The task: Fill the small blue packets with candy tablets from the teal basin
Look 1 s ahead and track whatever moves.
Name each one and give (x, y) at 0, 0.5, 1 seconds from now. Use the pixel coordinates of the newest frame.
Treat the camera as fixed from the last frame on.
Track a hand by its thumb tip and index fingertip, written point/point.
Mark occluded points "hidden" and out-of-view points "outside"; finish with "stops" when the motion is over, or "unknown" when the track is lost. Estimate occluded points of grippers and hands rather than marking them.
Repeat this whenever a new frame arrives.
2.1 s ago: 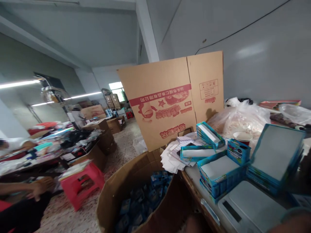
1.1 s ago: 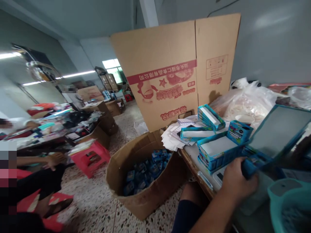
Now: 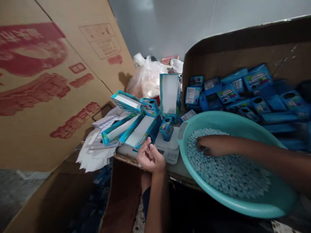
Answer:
left hand: (151, 146)/(146, 148) (143, 151)/(140, 155) (145, 150)/(144, 154)

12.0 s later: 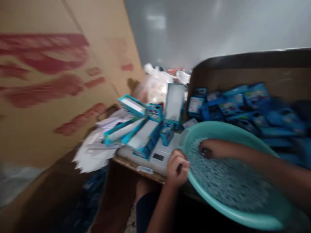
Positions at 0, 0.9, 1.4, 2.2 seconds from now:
small blue candy packet: (167, 135) (167, 135) (167, 135) (185, 134)
left hand: (187, 164)/(188, 168) (192, 167)/(190, 169) (191, 170)/(190, 172) (177, 138)/(185, 129)
right hand: (198, 154)/(197, 153) (205, 151)/(202, 153) (212, 166)/(203, 159) (208, 169)/(198, 157)

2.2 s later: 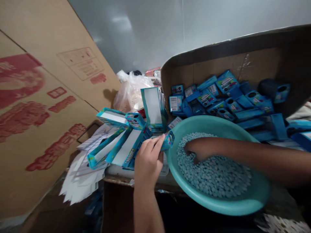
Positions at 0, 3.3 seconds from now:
small blue candy packet: (166, 140) (152, 152)
left hand: (159, 147)/(164, 136) (206, 212)/(211, 212)
right hand: (198, 166)/(187, 156) (202, 172)/(193, 160)

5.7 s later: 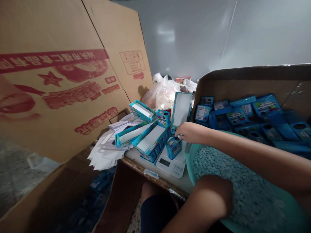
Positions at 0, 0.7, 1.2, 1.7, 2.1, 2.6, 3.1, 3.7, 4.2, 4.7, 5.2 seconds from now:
small blue candy packet: (174, 147) (174, 147) (174, 147) (174, 147) (174, 147) (161, 128) (157, 124) (161, 128) (159, 118) stops
left hand: (228, 203)/(226, 195) (229, 195)/(226, 194) (232, 203)/(227, 201) (245, 209)/(234, 198) (203, 170)/(204, 166) (153, 146)/(154, 147) (154, 151)/(154, 151) (162, 155)/(147, 147) (150, 151)/(143, 147) (153, 144)/(140, 142) (151, 145)/(137, 141)
right hand: (179, 137)/(174, 138) (181, 136)/(175, 138) (211, 150)/(210, 157) (208, 157)/(205, 159) (196, 141)/(186, 140) (158, 126)/(151, 114) (155, 125)/(152, 120) (158, 129)/(152, 119) (197, 113)/(195, 106) (213, 113)/(208, 104) (203, 109)/(201, 107)

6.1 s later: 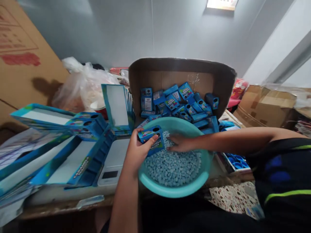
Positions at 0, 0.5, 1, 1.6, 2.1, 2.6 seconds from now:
small blue candy packet: (152, 140) (148, 132) (150, 134) (150, 136) (161, 144) (162, 145)
handful of pale blue candy tablets: hidden hidden (153, 167) (164, 164) (170, 130) (167, 132)
left hand: (159, 134)/(146, 130) (155, 133)/(142, 130) (157, 135)/(146, 131) (156, 137)/(148, 130) (167, 148)/(163, 140) (167, 150)/(165, 139)
right hand: (166, 149)/(166, 140) (150, 177)/(149, 159) (151, 179)/(144, 166) (163, 174)/(158, 171) (164, 124)/(164, 124) (163, 122)/(163, 123)

